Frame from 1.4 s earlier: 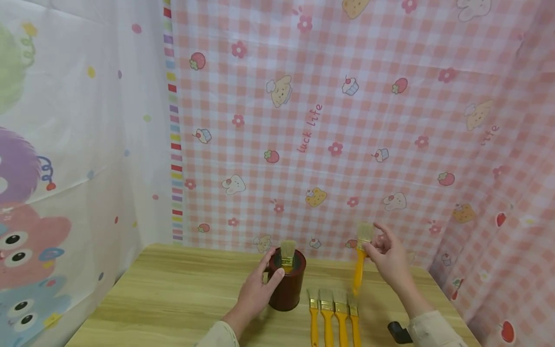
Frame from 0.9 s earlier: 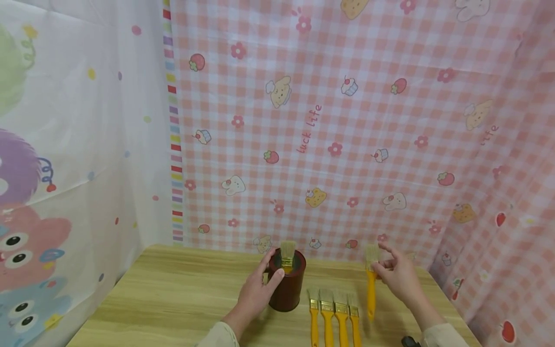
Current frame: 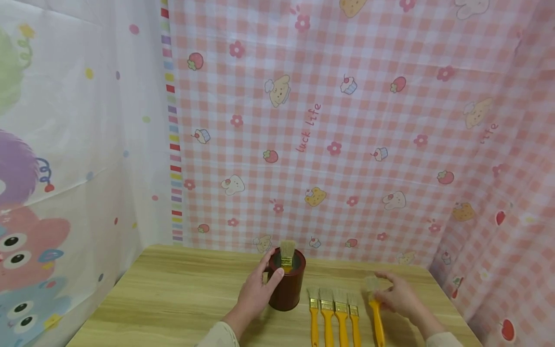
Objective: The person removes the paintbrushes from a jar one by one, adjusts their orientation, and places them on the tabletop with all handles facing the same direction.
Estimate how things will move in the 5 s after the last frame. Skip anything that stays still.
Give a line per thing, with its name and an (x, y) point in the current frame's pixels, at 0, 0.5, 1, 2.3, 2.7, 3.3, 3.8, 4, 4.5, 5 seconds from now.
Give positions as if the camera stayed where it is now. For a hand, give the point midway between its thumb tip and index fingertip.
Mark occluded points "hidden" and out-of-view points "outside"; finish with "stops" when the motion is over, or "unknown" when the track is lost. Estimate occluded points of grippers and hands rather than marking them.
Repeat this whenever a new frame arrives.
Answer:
yellow-handled paintbrush: (376, 312) (369, 321) (371, 323) (371, 323) (372, 324) (371, 324) (369, 317) stops
right hand: (368, 278) (362, 290) (362, 295) (363, 296) (364, 295) (364, 294) (366, 289) (368, 280) (344, 253) (298, 234)

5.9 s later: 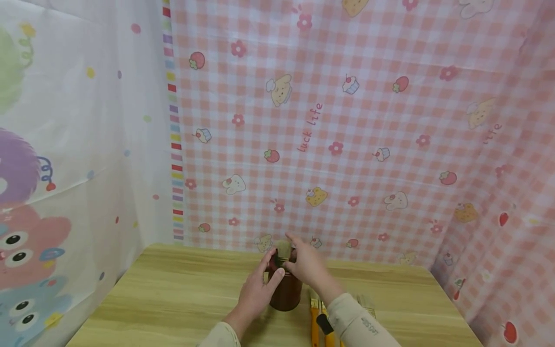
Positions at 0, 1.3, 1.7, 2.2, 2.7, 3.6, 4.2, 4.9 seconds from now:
yellow-handled paintbrush: (284, 256) (283, 256) (283, 256) (296, 246) (357, 235) (395, 311) (388, 321) (386, 325)
right hand: (283, 244) (280, 247) (280, 247) (297, 225) (361, 214) (385, 277) (377, 293) (373, 299)

